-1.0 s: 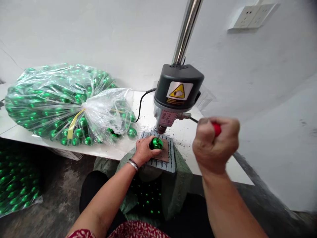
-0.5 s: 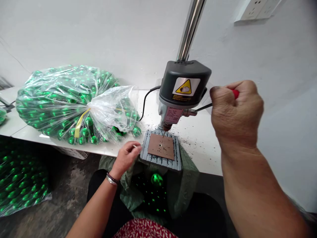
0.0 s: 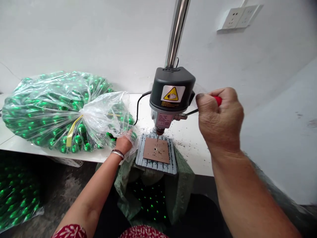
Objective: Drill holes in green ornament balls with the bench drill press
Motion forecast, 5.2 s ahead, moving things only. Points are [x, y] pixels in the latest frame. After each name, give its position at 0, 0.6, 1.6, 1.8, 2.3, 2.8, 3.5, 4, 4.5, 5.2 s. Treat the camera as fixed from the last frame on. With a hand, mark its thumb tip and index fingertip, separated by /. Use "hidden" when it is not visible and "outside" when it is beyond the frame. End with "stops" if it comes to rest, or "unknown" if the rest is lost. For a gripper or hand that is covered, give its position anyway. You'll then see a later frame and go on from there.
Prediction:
shiny green ornament ball: [134, 143] [137, 154] [156, 146] [156, 146] [157, 146] [157, 146] [156, 178] hidden hidden hidden
shiny green ornament ball: hidden hidden hidden hidden hidden hidden hidden [108, 136] [114, 140] [140, 152]
drill press lever with red knob: [216, 101] [216, 101] [215, 102] [216, 106] [213, 125] [204, 142] [218, 95] stops
right hand: [199, 95]/[203, 101] [199, 95]/[205, 101] [201, 94]/[203, 101] [202, 97]/[205, 106] [200, 118]/[203, 123] [192, 135]/[195, 137] [199, 91]/[202, 97] [202, 87]/[205, 96] [202, 89]/[204, 98] [203, 89]/[208, 98]

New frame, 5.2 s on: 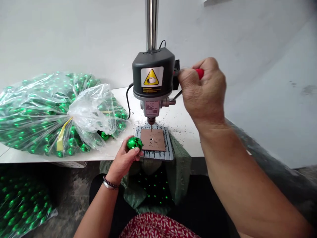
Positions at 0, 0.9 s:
shiny green ornament ball: [134, 145] [150, 136]
left hand: [139, 148]/[134, 137] [155, 142]/[153, 132]

